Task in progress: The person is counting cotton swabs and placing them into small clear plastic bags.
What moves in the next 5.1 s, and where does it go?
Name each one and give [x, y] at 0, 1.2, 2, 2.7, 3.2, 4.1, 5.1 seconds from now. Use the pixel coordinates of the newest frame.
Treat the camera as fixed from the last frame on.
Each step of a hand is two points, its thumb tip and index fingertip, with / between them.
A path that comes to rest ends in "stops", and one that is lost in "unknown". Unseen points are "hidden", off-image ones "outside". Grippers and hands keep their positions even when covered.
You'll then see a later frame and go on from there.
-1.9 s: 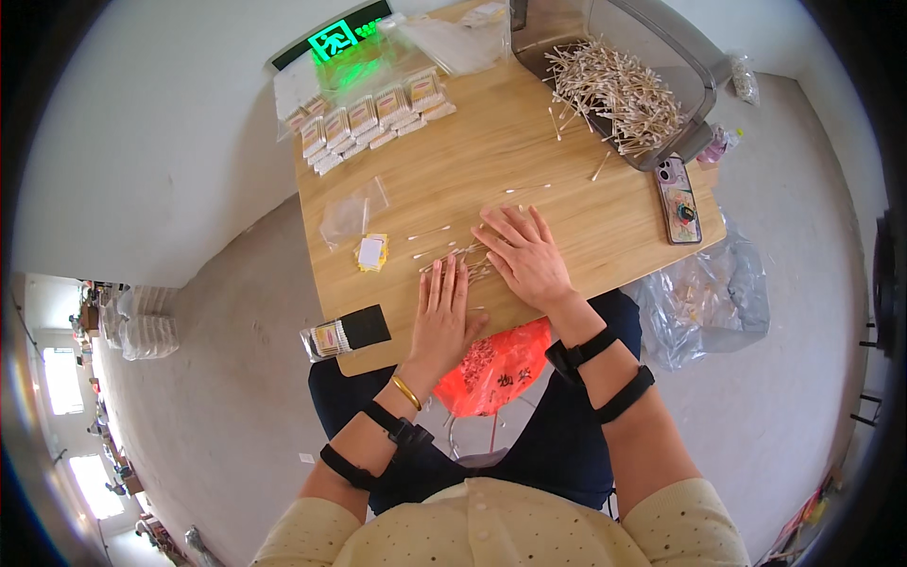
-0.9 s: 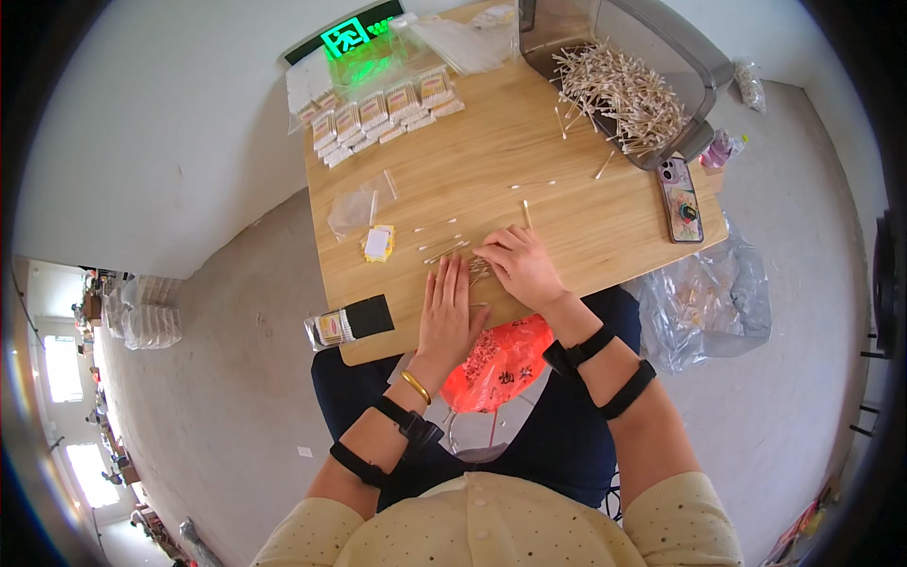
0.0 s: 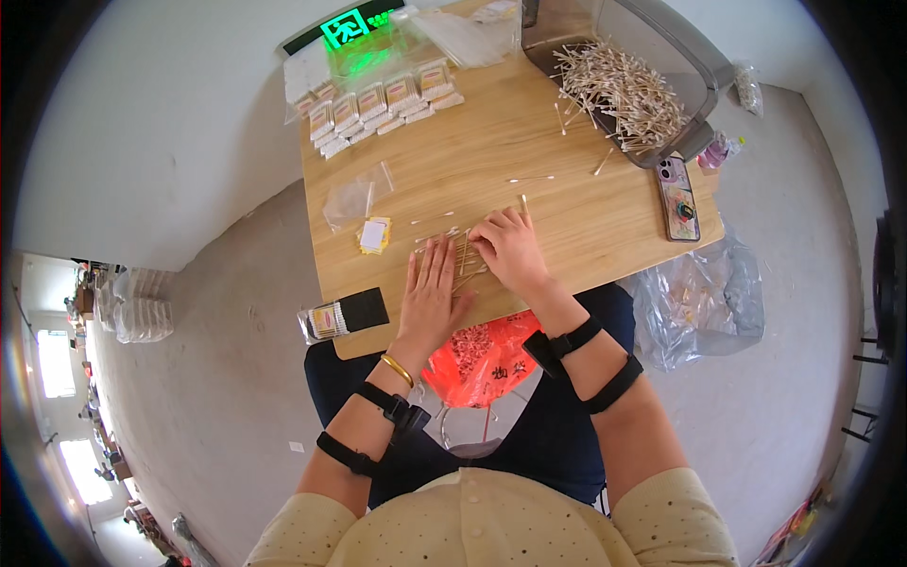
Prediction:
left hand: [474, 294]/[450, 242] [475, 318]/[468, 268] [472, 305]/[460, 256] [473, 313]/[452, 253] [484, 278]/[439, 213] [481, 278]/[446, 219] [476, 266]/[439, 222]
right hand: [476, 242]/[477, 241] [513, 250]/[515, 245] [492, 282]/[495, 278] [478, 279]/[480, 272] [527, 257]/[528, 247] [456, 220]/[454, 216] [532, 181]/[532, 177]

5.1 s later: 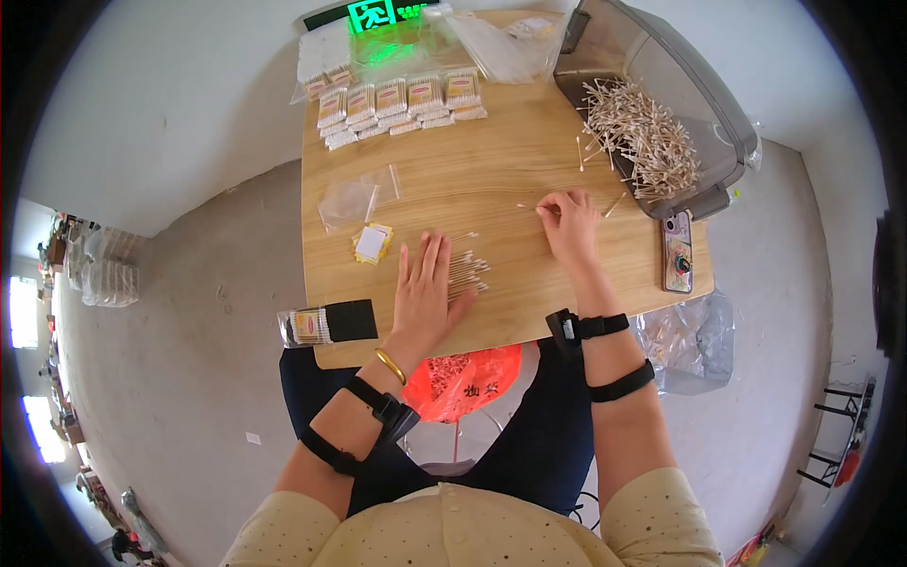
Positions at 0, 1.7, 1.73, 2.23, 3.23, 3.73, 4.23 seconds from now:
left hand: [475, 289]/[443, 238] [460, 254]/[438, 218] [453, 254]/[431, 218] [488, 325]/[465, 274] [413, 297]/[420, 277] [418, 298]/[424, 284] [420, 299]/[424, 286]
right hand: [541, 211]/[542, 206] [484, 239]/[470, 221] [490, 240]/[476, 222] [526, 270]/[511, 252] [477, 322]/[466, 301] [470, 313]/[463, 294] [467, 303]/[461, 287]

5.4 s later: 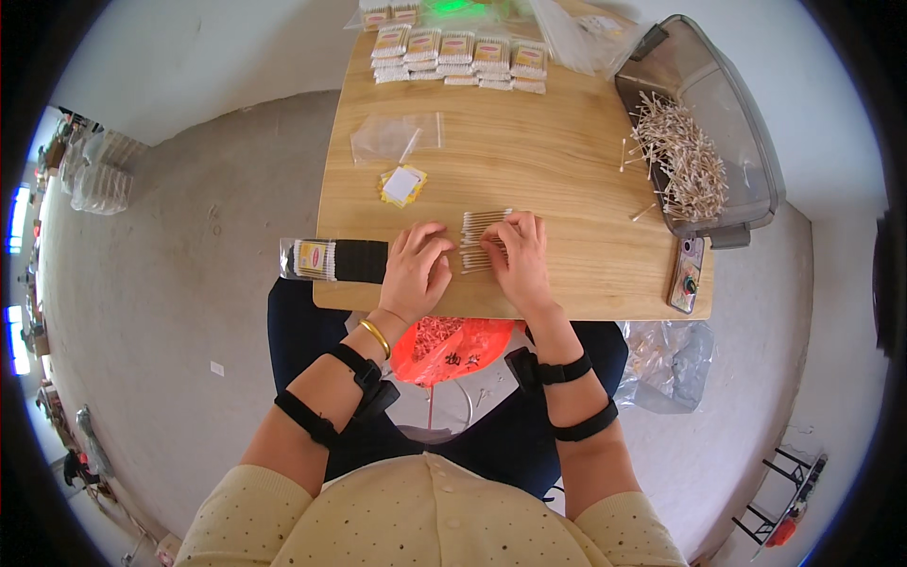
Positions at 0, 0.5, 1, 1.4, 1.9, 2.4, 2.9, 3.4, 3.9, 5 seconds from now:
bunch of cotton swabs: [485, 242] [484, 243] [482, 251] [482, 252] [481, 254] [480, 258] [477, 261] [483, 261] [487, 265] [487, 271]
single cotton swab: hidden hidden hidden hidden hidden hidden hidden [487, 246] [490, 242] [451, 361]
left hand: [443, 261]/[448, 248] [443, 262]/[450, 248] [443, 263]/[448, 247] [443, 263]/[448, 247] [449, 266]/[459, 238] [453, 267]/[463, 233] [452, 264]/[458, 231] [476, 284]/[478, 245] [474, 288]/[479, 249] [440, 358]/[436, 349]
right hand: [487, 244]/[488, 239] [487, 244]/[487, 238] [493, 241]/[486, 235] [495, 238]/[487, 231] [499, 241]/[493, 232] [498, 262]/[494, 236] [480, 276]/[493, 238] [501, 244]/[503, 238] [501, 242]/[503, 239] [454, 369]/[456, 365]

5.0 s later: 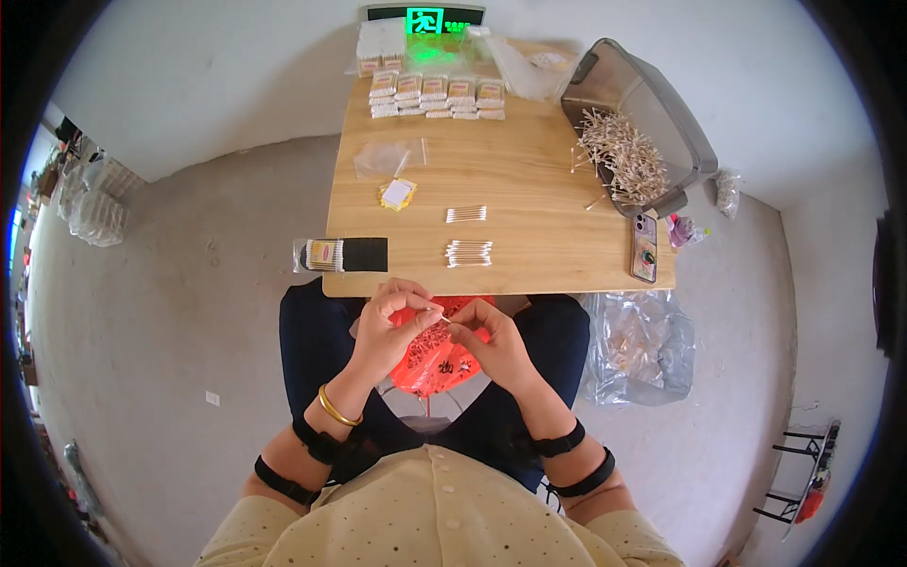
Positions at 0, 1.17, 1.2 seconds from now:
left hand: [437, 316]/[433, 311] [417, 321]/[413, 321] [415, 322]/[412, 321]
right hand: [450, 328]/[452, 325] [455, 344]/[446, 355] [456, 344]/[447, 354]

